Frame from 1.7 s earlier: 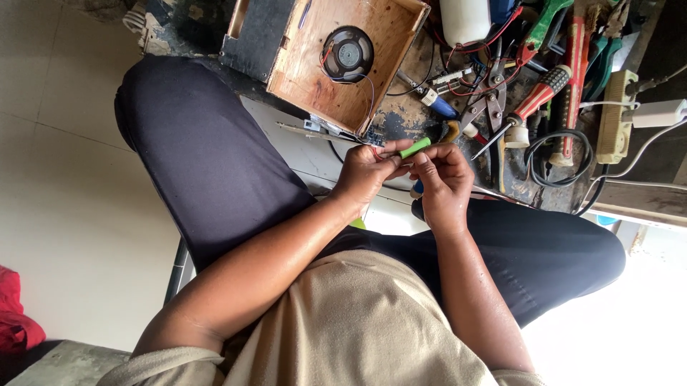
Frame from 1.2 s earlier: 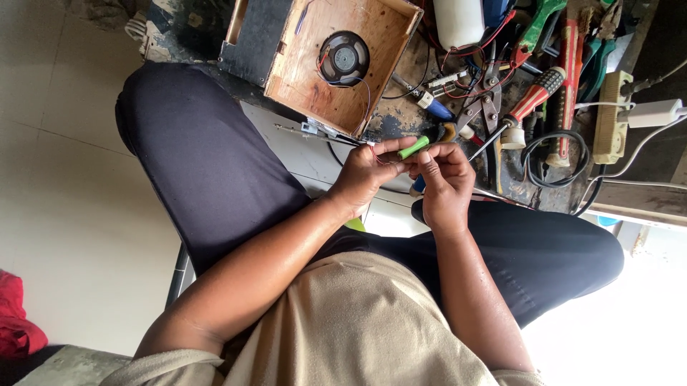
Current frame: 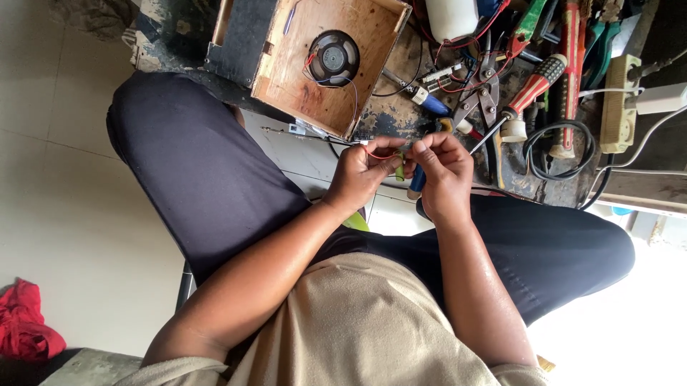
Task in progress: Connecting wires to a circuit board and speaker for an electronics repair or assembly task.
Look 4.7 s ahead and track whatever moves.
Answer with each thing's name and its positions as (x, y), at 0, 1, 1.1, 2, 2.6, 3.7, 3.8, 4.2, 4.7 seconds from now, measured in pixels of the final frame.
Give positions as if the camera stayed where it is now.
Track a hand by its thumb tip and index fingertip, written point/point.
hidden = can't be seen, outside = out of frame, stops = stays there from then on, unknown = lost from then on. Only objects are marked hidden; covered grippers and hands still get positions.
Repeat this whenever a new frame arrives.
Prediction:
left hand: (405, 159)/(406, 141) (401, 157)/(400, 137) (401, 156)/(399, 139) (406, 160)/(404, 146) (404, 158)/(402, 153) (394, 144)/(392, 147) stops
right hand: (418, 140)/(418, 146) (415, 140)/(418, 145) (418, 140)/(420, 146) (417, 141)/(422, 145) (420, 140)/(424, 143) (407, 178)/(411, 181) (408, 178)/(411, 181) (413, 176)/(406, 181) (412, 175)/(404, 182)

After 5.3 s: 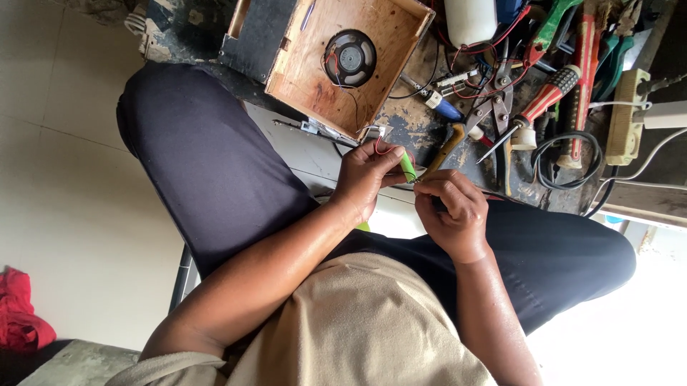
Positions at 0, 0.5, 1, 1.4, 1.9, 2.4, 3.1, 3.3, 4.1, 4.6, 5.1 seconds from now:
green cylindrical battery: (408, 166) (407, 167) (406, 167) (406, 167) (405, 167) (405, 167) (404, 168) (405, 166) (403, 170) (389, 178) (381, 182)
left hand: (405, 147)/(401, 151) (405, 148)/(400, 151) (403, 147)/(399, 151) (404, 147)/(399, 151) (403, 148)/(399, 150) (401, 147)/(398, 150) (399, 149)/(395, 151) (405, 156)/(396, 152) (410, 188)/(399, 159) (395, 200)/(387, 170) (386, 202)/(377, 170)
right hand: (422, 181)/(416, 189) (424, 180)/(420, 191) (426, 179)/(419, 189) (428, 181)/(419, 188) (421, 180)/(417, 189) (425, 176)/(422, 185) (422, 178)/(421, 184) (422, 177)/(422, 184) (420, 183)/(424, 186) (413, 148)/(414, 133) (391, 137)/(399, 131)

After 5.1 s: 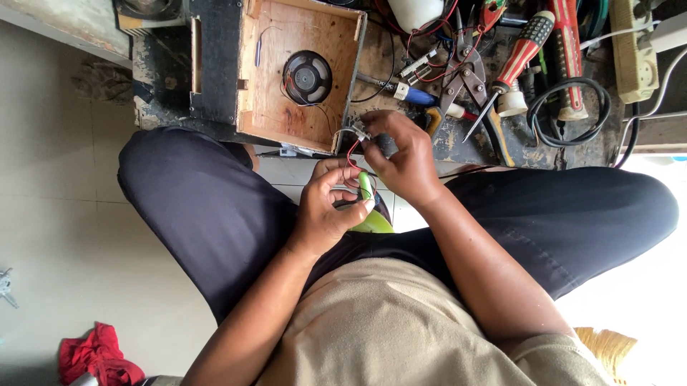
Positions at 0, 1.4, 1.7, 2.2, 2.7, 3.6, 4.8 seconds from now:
green cylindrical battery: (366, 187) (363, 185) (363, 186) (364, 186) (363, 185) (363, 185) (357, 168)
blue circuit board with wires: (360, 136) (366, 151) (364, 151) (364, 150) (366, 151) (367, 151) (357, 133)
left hand: (372, 205)/(361, 175) (372, 203)/(360, 179) (371, 201)/(360, 176) (369, 200)/(359, 173) (370, 199)/(358, 171) (369, 197)/(358, 168) (358, 182)/(354, 157)
right hand: (364, 141)/(369, 134) (359, 161)/(359, 137) (355, 162)/(360, 137) (352, 165)/(362, 136) (352, 164)/(374, 140) (355, 162)/(373, 142) (364, 183)/(368, 185)

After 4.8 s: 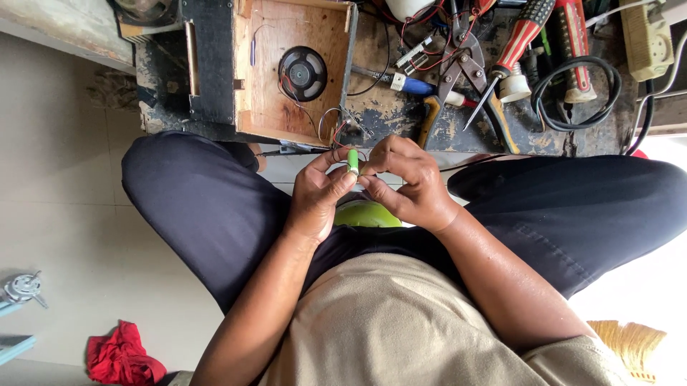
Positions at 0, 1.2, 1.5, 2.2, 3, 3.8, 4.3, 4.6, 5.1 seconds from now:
blue circuit board with wires: (352, 130) (352, 130) (352, 130) (360, 125) (368, 129) (368, 137) stops
right hand: (358, 176)/(361, 178) (358, 177)/(367, 183) (357, 178)/(367, 183) (363, 140)/(364, 104) (359, 136)/(368, 119) (354, 144)/(362, 117) (356, 145)/(363, 121) (354, 146)/(365, 121) (354, 154)/(361, 124)

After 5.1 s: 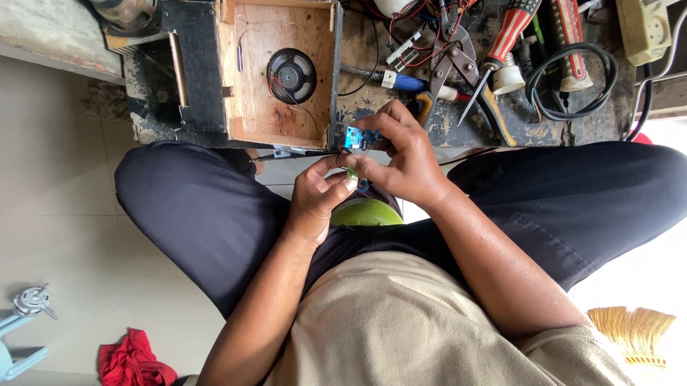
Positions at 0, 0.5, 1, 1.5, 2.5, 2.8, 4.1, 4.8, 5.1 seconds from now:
blue circuit board with wires: (359, 138) (352, 147) (349, 142) (349, 136) (349, 133) (348, 129) (353, 135) (360, 130) (363, 128)
right hand: (346, 156)/(352, 125) (356, 143)/(354, 143) (362, 140)/(351, 129) (367, 148)/(351, 119) (365, 141)/(361, 125) (363, 142)/(364, 128) (365, 136)/(367, 140) (368, 125)/(368, 130) (365, 129)/(365, 124)

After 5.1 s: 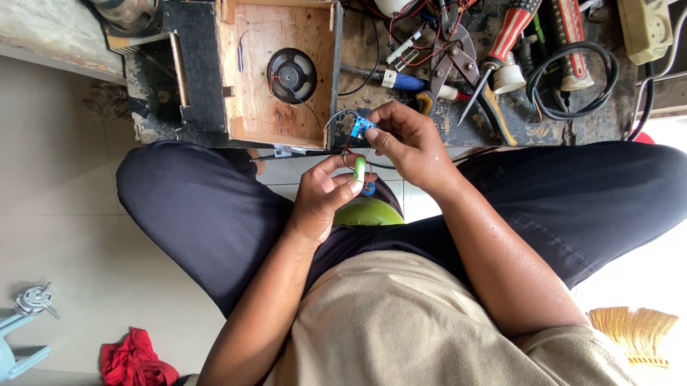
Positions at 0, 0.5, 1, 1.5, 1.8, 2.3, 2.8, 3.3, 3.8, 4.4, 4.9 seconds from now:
right hand: (366, 128)/(366, 124) (357, 134)/(366, 109) (360, 132)/(366, 111) (360, 135)/(368, 113) (357, 136)/(369, 114) (356, 137)/(367, 114) stops

